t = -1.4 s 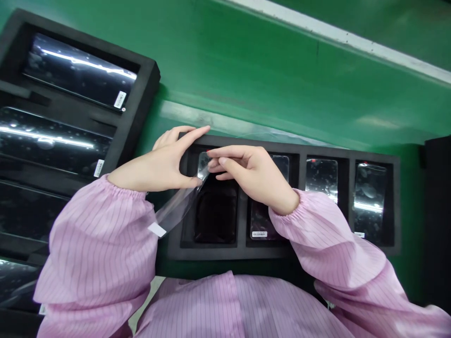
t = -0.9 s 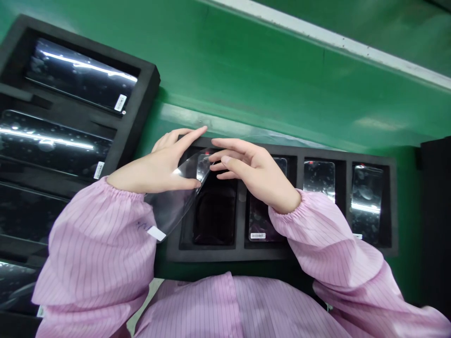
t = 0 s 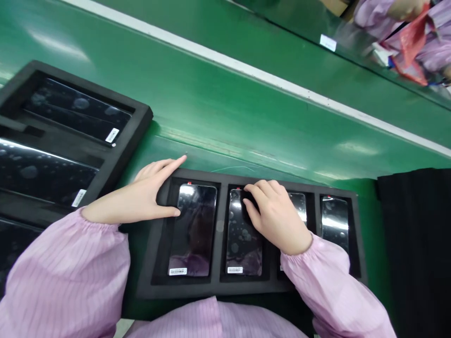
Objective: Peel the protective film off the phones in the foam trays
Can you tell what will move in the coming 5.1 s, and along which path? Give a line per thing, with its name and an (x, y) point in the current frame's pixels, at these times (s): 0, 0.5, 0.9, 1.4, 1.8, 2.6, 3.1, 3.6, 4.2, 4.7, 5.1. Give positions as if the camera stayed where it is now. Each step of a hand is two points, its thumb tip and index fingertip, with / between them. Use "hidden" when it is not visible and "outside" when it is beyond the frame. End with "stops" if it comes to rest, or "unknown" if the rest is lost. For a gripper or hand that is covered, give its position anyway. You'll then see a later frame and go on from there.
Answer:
black phone: (244, 233) (244, 233) (244, 233) (244, 233) (244, 233) (248, 233) (258, 240) (260, 243) stops
clear protective film with label: (244, 233) (247, 231) (250, 231) (264, 237) (258, 230) (252, 233) (272, 251) (276, 255) (281, 257) (279, 252) (282, 253)
left hand: (182, 209)/(184, 156) (181, 209)/(182, 158) (179, 206)/(184, 159) (180, 207)/(183, 158) (216, 221)/(228, 188) (232, 190)/(237, 189) (245, 256)/(259, 217) (249, 263)/(258, 235) (248, 235)/(255, 243) (250, 245)/(245, 250) (253, 239)/(260, 253)
right hand: (247, 197)/(245, 190) (243, 198)/(239, 193) (267, 203)/(264, 209) (281, 205)/(282, 209) (280, 206)/(281, 210) (273, 211)/(268, 216) (289, 210)/(293, 215) (287, 210)/(292, 216) (295, 215)/(299, 223) (296, 215)/(299, 225) (295, 213)/(302, 222)

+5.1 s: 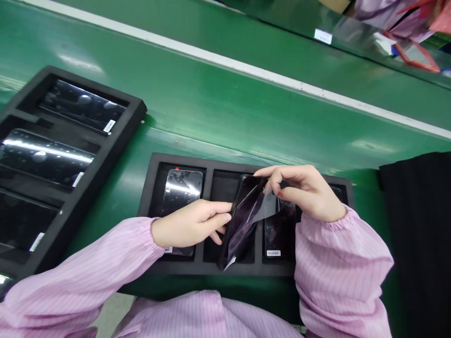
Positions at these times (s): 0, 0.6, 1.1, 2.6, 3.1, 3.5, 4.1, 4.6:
clear protective film with label: (250, 220) (256, 218) (263, 222) (246, 230) (248, 231) (253, 230) stops
left hand: (234, 217)/(240, 231) (232, 246)/(255, 238) (234, 236)/(238, 249) (233, 245)/(256, 233) (232, 250)/(254, 235) (233, 247)/(249, 239) (229, 250)/(250, 231) (227, 248)/(251, 225)
right hand: (273, 190)/(279, 198) (274, 190)/(281, 199) (273, 190)/(285, 199) (259, 184)/(262, 188) (264, 184)/(267, 187) (268, 184)/(274, 190) (264, 187)/(272, 192) (264, 187)/(271, 193)

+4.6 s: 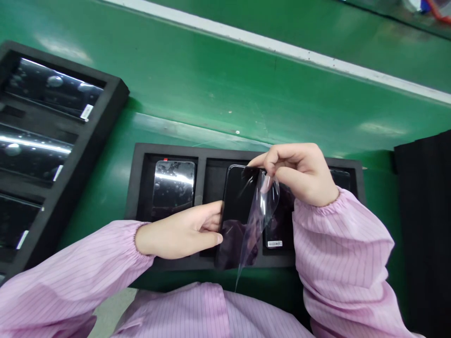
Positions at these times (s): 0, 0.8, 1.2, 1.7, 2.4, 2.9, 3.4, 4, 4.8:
black phone: (240, 218) (241, 217) (245, 219) (244, 217) (242, 203) (244, 213) (243, 210) (244, 211) (230, 197)
clear protective film with label: (256, 223) (258, 222) (265, 221) (259, 220) (248, 215) (254, 224) (253, 220) (253, 219) (234, 209)
left hand: (225, 241)/(251, 216) (228, 233)/(243, 223) (224, 248)/(233, 232) (223, 244)/(236, 224) (224, 234)/(245, 202) (227, 252)/(253, 205) (229, 255)/(256, 202) (227, 250)/(253, 204) (227, 228)/(233, 171)
right hand: (265, 174)/(274, 179) (265, 170)/(276, 177) (277, 169)/(283, 175) (284, 168)/(291, 178) (255, 175)/(272, 177) (254, 172)/(253, 126) (255, 174)/(256, 121) (254, 175)/(255, 121) (276, 176)/(247, 143)

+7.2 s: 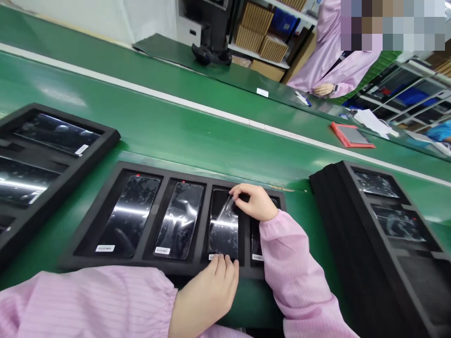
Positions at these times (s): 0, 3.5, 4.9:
black phone: (224, 224) (224, 224) (221, 253)
clear protective film with label: (224, 225) (222, 213) (226, 256)
left hand: (230, 282)/(237, 263) (213, 244)/(219, 237) (220, 259)/(215, 234)
right hand: (236, 199)/(233, 201) (233, 204)/(218, 188) (252, 209)/(258, 219)

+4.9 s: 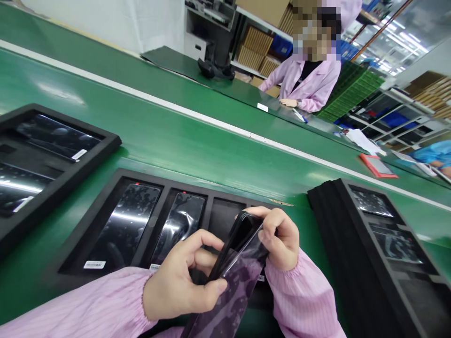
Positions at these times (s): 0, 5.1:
right hand: (259, 230)/(265, 240) outside

